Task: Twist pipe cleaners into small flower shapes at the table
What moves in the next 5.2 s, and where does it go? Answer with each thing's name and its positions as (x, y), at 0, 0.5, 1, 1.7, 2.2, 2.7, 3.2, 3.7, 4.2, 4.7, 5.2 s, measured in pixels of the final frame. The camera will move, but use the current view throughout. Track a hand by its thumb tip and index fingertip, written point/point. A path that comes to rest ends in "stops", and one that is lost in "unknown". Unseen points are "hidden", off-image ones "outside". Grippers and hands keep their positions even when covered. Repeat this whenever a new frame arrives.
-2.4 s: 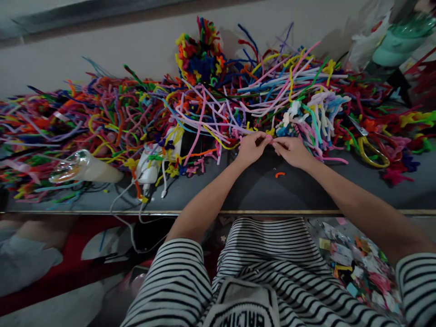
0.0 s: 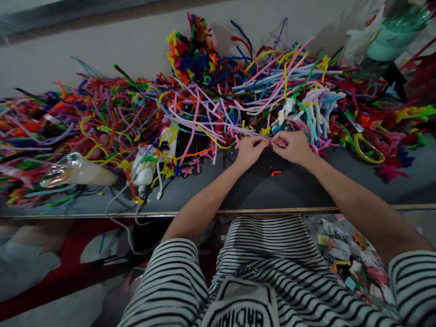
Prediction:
pink pipe cleaner: (274, 142) (271, 145) (273, 141) (269, 138) (265, 135) (268, 139) (270, 140) (270, 135) (272, 135) (270, 143) (275, 133)
left hand: (268, 139)/(269, 147) (267, 144)/(270, 142) (271, 133)/(267, 143) (265, 130)/(268, 129) (265, 133)/(266, 133) (272, 138)/(268, 144) (272, 144)/(276, 134) (272, 137)/(274, 129) (269, 143)/(277, 134) (262, 137)/(273, 133) (275, 139)/(272, 142)
right hand: (273, 145)/(272, 146) (266, 145)/(270, 148) (271, 142)/(273, 145) (266, 138)/(270, 143) (270, 136)/(268, 139) (279, 134)/(269, 132) (271, 139)/(268, 142) (268, 136)/(268, 142) (270, 136)/(271, 142) (267, 145)/(272, 149) (273, 131)/(275, 140)

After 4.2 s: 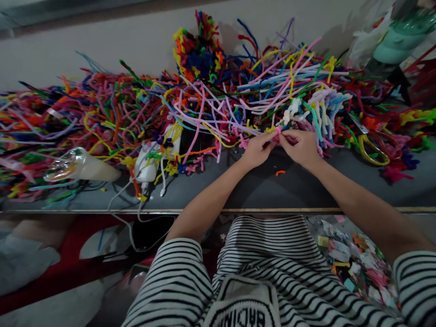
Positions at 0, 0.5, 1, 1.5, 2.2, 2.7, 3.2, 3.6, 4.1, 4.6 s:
pink pipe cleaner: (278, 134) (276, 143) (281, 132) (274, 134) (274, 140) (276, 145) (277, 147) (276, 143) (275, 146) (273, 145)
left hand: (275, 142)/(283, 133) (268, 136)/(279, 133) (282, 138)/(277, 142) (279, 133)/(275, 145) (270, 135)/(280, 128) (270, 142)/(276, 141) (272, 147)/(269, 151) (271, 137)/(274, 136) (274, 142)/(272, 142) (277, 140)/(270, 147)
right hand: (276, 136)/(277, 141) (274, 144)/(278, 148) (280, 131)/(280, 140) (275, 139)/(273, 144) (274, 143)/(275, 148) (277, 145)/(277, 150) (275, 147)/(276, 150) (277, 142)/(278, 147) stops

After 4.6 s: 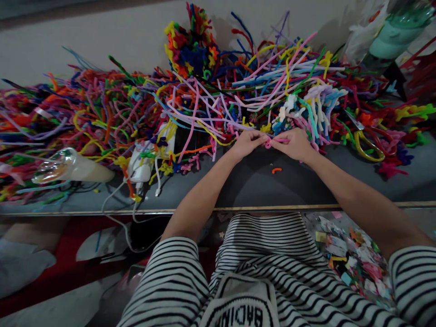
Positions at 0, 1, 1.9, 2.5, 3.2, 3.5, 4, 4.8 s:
pink pipe cleaner: (268, 143) (268, 139) (276, 143) (272, 133) (278, 126) (270, 140) (270, 139) (271, 135)
left hand: (272, 137)/(266, 144) (271, 131)/(267, 137) (277, 144)/(276, 142) (272, 134)/(274, 127) (261, 123)/(264, 121) (273, 132)/(270, 135) (271, 130)/(264, 141) (267, 130)/(268, 132)
right hand: (270, 142)/(271, 147) (270, 137)/(269, 142) (280, 127)/(276, 124) (270, 137)/(267, 141) (275, 125)/(274, 134) (266, 138)/(268, 147) (265, 137)/(268, 145) (269, 131)/(274, 141)

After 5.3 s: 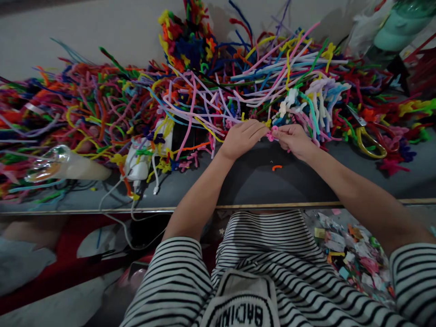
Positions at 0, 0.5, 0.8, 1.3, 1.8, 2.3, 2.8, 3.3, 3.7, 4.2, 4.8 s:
left hand: (262, 135)/(268, 130) (268, 128)/(264, 134) (267, 124)/(266, 136) (263, 135)/(266, 133) (270, 127)/(266, 133) (269, 126)/(268, 131) (267, 126)/(265, 133) (269, 128)/(267, 129) (266, 124)/(266, 126) (265, 121)/(264, 127) (276, 135)/(276, 136)
right hand: (268, 130)/(276, 139) (266, 132)/(271, 140) (267, 132)/(272, 139) (267, 132)/(272, 141) (267, 133)/(275, 140) (271, 127)/(282, 141) (268, 136)/(269, 135) (269, 130)/(269, 137) (269, 128)/(266, 138) (273, 133)/(269, 133) (288, 120)/(281, 116)

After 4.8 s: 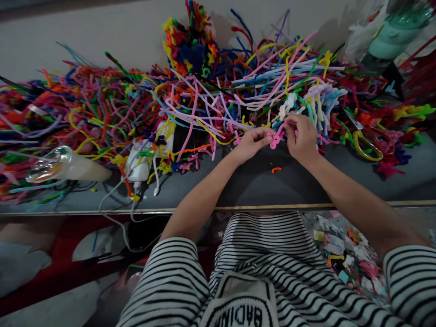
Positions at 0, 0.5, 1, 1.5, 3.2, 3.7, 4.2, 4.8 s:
pink pipe cleaner: (276, 138) (274, 138) (271, 136) (268, 131) (275, 143) (275, 137) (275, 137) (274, 131)
left hand: (276, 138)/(276, 139) (275, 134)/(274, 129) (274, 134)/(270, 132) (269, 127)/(266, 128) (268, 140)/(265, 148) (270, 138)/(268, 137) (269, 133)/(266, 141) (273, 129)/(270, 142)
right hand: (287, 123)/(280, 119) (277, 136)/(270, 134) (275, 138)/(270, 137) (267, 134)/(265, 139) (275, 145)/(275, 145) (271, 140)/(278, 142) (272, 140)/(280, 142) (270, 131)/(277, 138)

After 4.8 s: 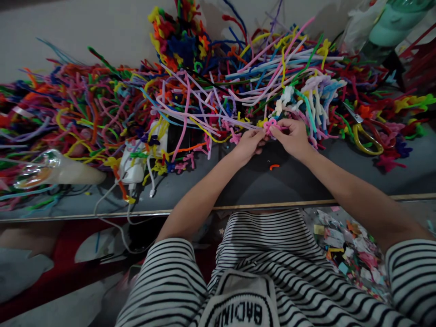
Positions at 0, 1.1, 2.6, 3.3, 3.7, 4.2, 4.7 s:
pink pipe cleaner: (270, 127) (268, 124) (264, 131) (264, 131) (264, 130) (259, 129) (263, 133)
left hand: (269, 125)/(267, 139) (264, 122)/(263, 128) (262, 125)/(262, 126) (260, 122)/(262, 129) (260, 124)/(262, 127) (258, 119)/(259, 124) (266, 120)/(262, 134)
right hand: (266, 127)/(274, 134) (265, 126)/(269, 136) (264, 134)/(265, 140) (257, 130)/(246, 125) (270, 129)/(267, 131) stops

